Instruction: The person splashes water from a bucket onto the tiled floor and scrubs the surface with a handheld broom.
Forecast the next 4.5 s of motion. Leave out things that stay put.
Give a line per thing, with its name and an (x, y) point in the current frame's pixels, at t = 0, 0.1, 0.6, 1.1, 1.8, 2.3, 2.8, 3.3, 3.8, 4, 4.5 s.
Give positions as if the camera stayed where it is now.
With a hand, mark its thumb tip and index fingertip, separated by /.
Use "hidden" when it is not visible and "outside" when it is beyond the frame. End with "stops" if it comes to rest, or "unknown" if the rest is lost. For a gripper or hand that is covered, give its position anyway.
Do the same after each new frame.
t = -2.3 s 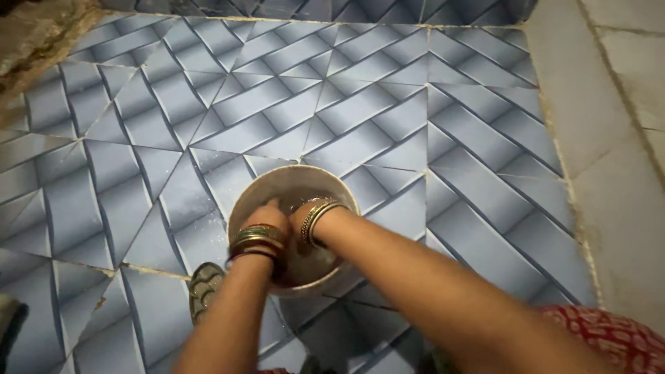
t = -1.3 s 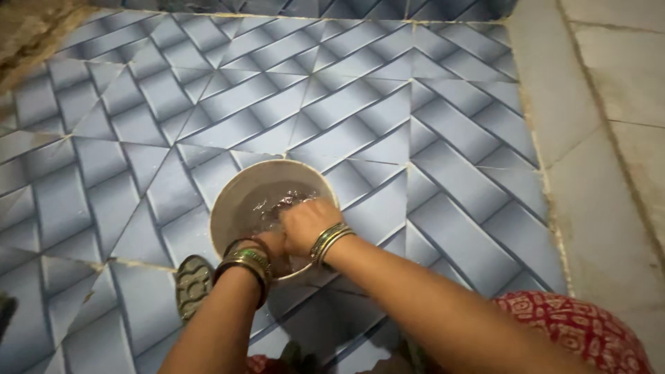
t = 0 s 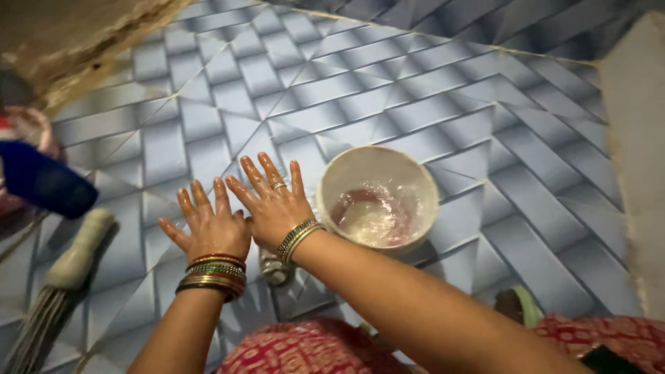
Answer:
handheld broom with cream handle and grey bristles: (64, 278) (64, 278) (64, 278) (64, 278) (183, 244) (152, 245) (362, 158) (488, 190) (502, 219) stops
left hand: (237, 214)/(215, 180) (220, 219)/(193, 187) (144, 268)/(110, 239) (119, 258)/(71, 237) (211, 230)/(193, 220) (180, 249)/(189, 210) (326, 189)/(322, 132) (424, 258)/(399, 223) (408, 246)/(389, 213) (399, 247)/(379, 226) (388, 233)/(375, 204)
right hand: (244, 217)/(230, 178) (224, 220)/(205, 178) (195, 231)/(165, 205) (186, 243)/(148, 231) (206, 225)/(183, 215) (246, 215)/(225, 200) (401, 186)/(414, 155) (480, 230)/(499, 220) (434, 193)/(431, 179) (394, 214)/(387, 203) (372, 204)/(369, 202)

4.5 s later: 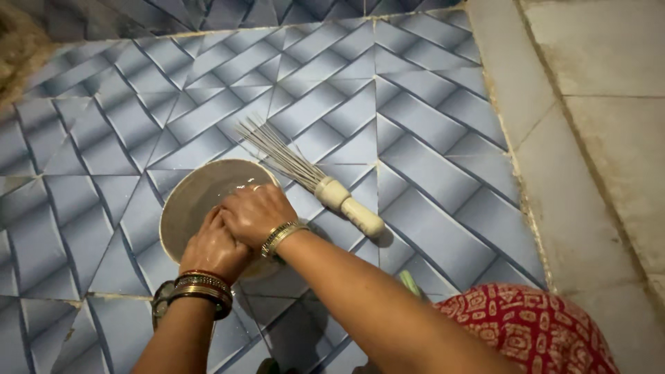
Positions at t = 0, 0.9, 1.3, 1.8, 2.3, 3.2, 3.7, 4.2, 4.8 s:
left hand: (251, 230)/(238, 206) (233, 223)/(214, 179) (216, 168)/(194, 119) (178, 202)/(144, 153) (133, 198)/(97, 146) (183, 192)/(133, 152) (156, 182)/(120, 153) (74, 147)/(45, 125) (169, 136)/(153, 112)
right hand: (223, 208)/(228, 207) (234, 215)/(224, 171) (219, 173)/(202, 117) (172, 212)/(150, 151) (142, 207)/(108, 145) (165, 179)/(141, 146) (148, 188)/(124, 148) (76, 151)/(48, 100) (166, 141)/(144, 100)

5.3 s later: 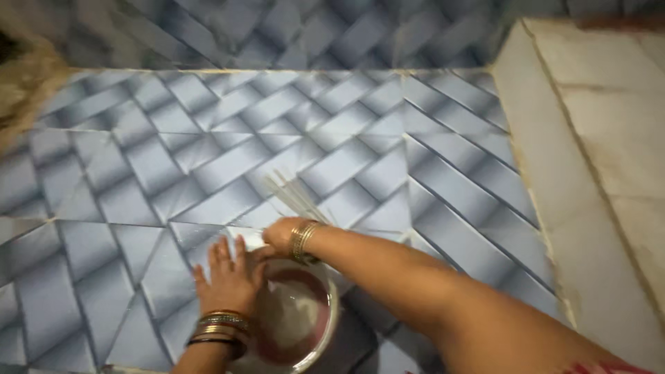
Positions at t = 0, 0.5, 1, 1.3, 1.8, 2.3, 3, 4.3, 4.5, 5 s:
white plastic bucket: (283, 312) (277, 255) (284, 262) (293, 259) (279, 254) (305, 246) (330, 203) (353, 194) (349, 194) (321, 199)
handheld broom with cream handle and grey bristles: (306, 210) (306, 210) (306, 210) (306, 210) (306, 210) (306, 210) (306, 210) (387, 228) (435, 202) (410, 186)
left hand: (261, 265)/(237, 238) (295, 243)/(274, 239) (338, 159)/(323, 151) (327, 184)/(306, 165) (229, 259)/(221, 214) (263, 235)/(253, 215) (302, 167)/(287, 151) (329, 153)/(313, 141) (319, 162)/(303, 149) (292, 191)/(275, 182)
right hand: (261, 260)/(277, 250) (286, 205)/(289, 199) (310, 157)/(302, 170) (304, 167)/(312, 165) (296, 225)/(299, 213) (340, 186)/(345, 188) (357, 166)/(354, 171) (398, 250)/(412, 224) (434, 222)/(454, 214) (406, 212)/(426, 210)

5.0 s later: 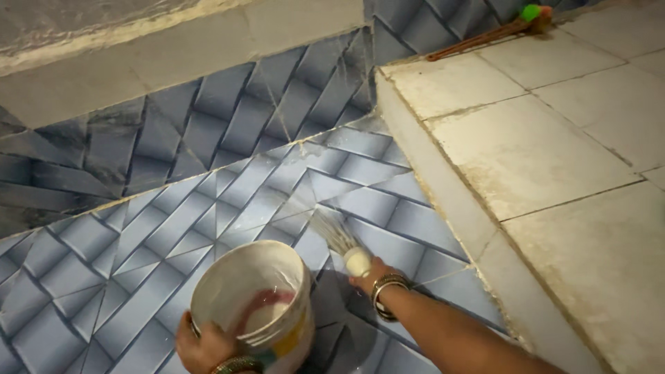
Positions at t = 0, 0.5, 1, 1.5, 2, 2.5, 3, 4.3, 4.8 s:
white plastic bucket: (253, 305) (272, 272) (263, 267) stops
handheld broom with cream handle and grey bristles: (347, 249) (327, 229) (333, 221) (337, 208) (355, 198) (351, 199) (334, 195) (342, 207) (342, 224)
left hand: (210, 318)/(192, 311) (320, 312)/(308, 303) (323, 289)/(298, 266) (312, 303)/(312, 279) (310, 280)/(284, 241) (311, 278)/(283, 240) (309, 276)/(282, 240) (303, 259)/(266, 232) (317, 293)/(290, 243)
right hand: (350, 280)/(373, 266) (345, 272)/(347, 246) (347, 256)/(350, 236) (341, 243)/(356, 228) (347, 235)/(361, 225) (350, 230)/(365, 219) (334, 226)/(350, 221) (336, 245)/(351, 231) (333, 251)/(342, 233)

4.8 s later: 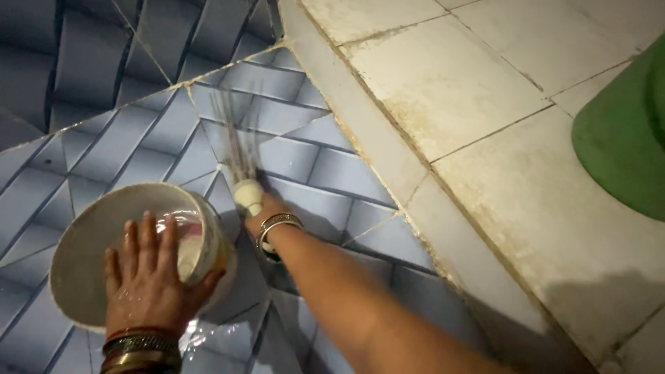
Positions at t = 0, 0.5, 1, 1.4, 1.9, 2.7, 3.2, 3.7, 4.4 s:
white plastic bucket: (142, 258) (145, 252) (171, 267) (166, 259) (186, 269) (163, 281) (116, 315) (119, 303) (92, 331)
handheld broom with cream handle and grey bristles: (245, 179) (238, 192) (245, 162) (243, 167) (277, 187) (343, 164) (288, 143) (247, 185) (243, 231)
left hand: (224, 269)/(174, 213) (198, 298)/(189, 269) (160, 295)/(163, 289) (173, 268)/(177, 271) (231, 266)/(236, 261) (187, 270)/(195, 263) (177, 339)/(166, 304) (163, 326)/(166, 274) (159, 342)/(167, 301)
right hand: (241, 210)/(251, 187) (251, 236)/(260, 205) (239, 196)/(254, 181) (237, 208)/(259, 190) (282, 231)/(301, 209) (323, 211)/(345, 172) (310, 200)/(321, 155) (290, 230)/(282, 182) (304, 243)/(272, 207)

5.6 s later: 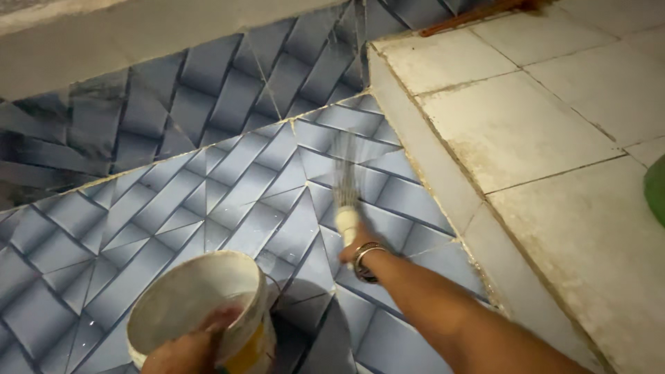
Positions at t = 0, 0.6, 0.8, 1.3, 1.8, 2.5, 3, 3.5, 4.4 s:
white plastic bucket: (203, 317) (206, 280) (200, 256) (200, 256) (200, 256) (200, 256) (200, 256) (200, 256) (188, 241)
handheld broom with cream handle and grey bristles: (346, 205) (309, 203) (279, 217) (254, 233) (245, 214) (279, 200) (266, 176) (233, 195) (241, 199)
left hand: (218, 346)/(228, 319) (215, 326)/(221, 311) (225, 310)/(231, 288) (229, 321)/(208, 266) (232, 319)/(211, 258) (281, 315)/(269, 249) (290, 260)/(242, 219) (234, 259)/(204, 223) (208, 220)/(211, 225)
right hand: (346, 260)/(339, 225) (313, 256)/(321, 228) (299, 259)/(303, 227) (267, 272)/(276, 247) (250, 259)/(269, 230) (261, 223)/(301, 224) (247, 195)/(278, 191) (236, 239)/(240, 202) (261, 232)/(261, 211)

